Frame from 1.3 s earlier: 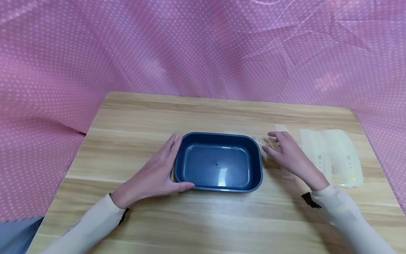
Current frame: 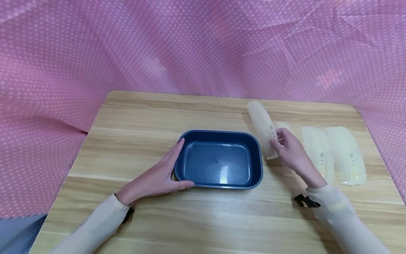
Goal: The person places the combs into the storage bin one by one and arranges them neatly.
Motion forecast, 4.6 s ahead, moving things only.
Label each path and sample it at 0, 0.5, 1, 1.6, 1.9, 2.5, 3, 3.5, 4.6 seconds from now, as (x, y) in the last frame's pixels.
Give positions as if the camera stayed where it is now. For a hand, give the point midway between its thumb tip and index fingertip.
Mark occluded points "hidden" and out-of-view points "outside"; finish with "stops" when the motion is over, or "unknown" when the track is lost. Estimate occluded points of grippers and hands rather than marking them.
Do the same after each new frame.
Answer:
translucent cream comb: (264, 130) (244, 133) (218, 159) (215, 172) stops
right hand: (266, 136) (253, 139) (230, 156) (223, 166) (222, 168) (225, 161) (248, 149) (267, 143) (286, 152)

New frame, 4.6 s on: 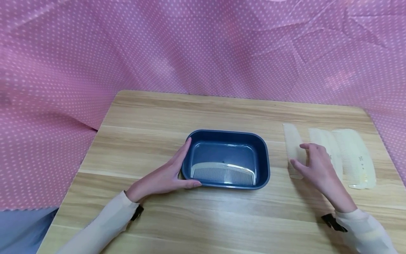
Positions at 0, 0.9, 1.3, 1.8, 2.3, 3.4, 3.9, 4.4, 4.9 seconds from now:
translucent cream comb: (295, 150) (294, 149) (295, 147) (292, 145) (281, 139) (243, 151) (234, 153) (228, 157) (227, 161)
right hand: (293, 153) (293, 150) (296, 147) (297, 145) (290, 140) (256, 147) (246, 150) (240, 153) (237, 157)

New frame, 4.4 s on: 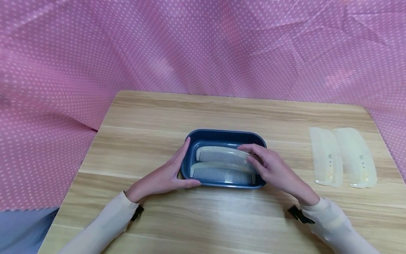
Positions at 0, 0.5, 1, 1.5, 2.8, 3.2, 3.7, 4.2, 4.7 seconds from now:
translucent cream comb: (228, 157) (226, 161) (223, 167) (220, 172) (223, 174) stops
right hand: (239, 153) (236, 157) (235, 162) (233, 167) (243, 155) (252, 149) (265, 148) (276, 150) (284, 153)

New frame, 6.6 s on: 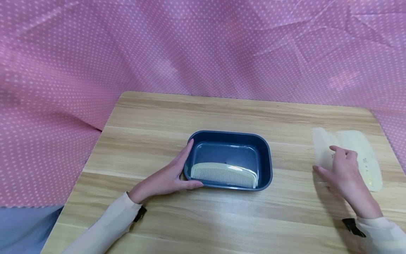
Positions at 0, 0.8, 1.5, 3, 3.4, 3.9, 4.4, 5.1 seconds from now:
translucent cream comb: (326, 156) (326, 152) (320, 147) (290, 145) (278, 146) (263, 148) (251, 151) (231, 156)
right hand: (323, 156) (330, 151) (326, 148) (295, 145) (284, 147) (272, 148) (262, 151) (241, 156)

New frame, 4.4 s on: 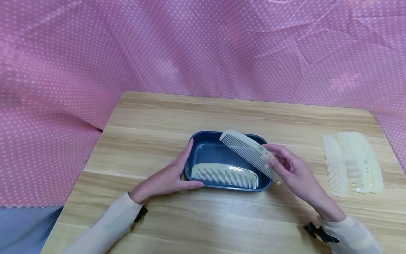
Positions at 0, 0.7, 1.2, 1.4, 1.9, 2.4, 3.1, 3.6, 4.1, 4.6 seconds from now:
translucent cream comb: (251, 153) (231, 158) (223, 165) (223, 166) (221, 173) (222, 173) (224, 174) stops
right hand: (262, 152) (242, 157) (232, 162) (232, 163) (230, 168) (229, 169) (229, 169) (239, 162) (259, 156) (288, 151)

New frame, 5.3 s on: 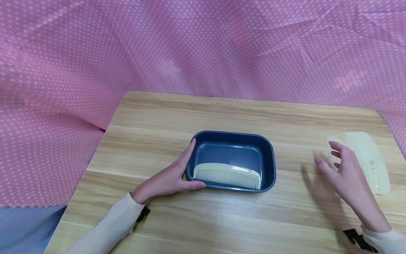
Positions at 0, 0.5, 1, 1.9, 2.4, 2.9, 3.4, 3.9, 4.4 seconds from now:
translucent cream comb: (340, 164) (340, 164) (340, 164) (335, 162) (331, 161) (315, 154) (299, 150) (282, 152) (264, 153)
right hand: (320, 149) (329, 151) (331, 160) (333, 156) (331, 154) (316, 150) (301, 147) (286, 149) (271, 151)

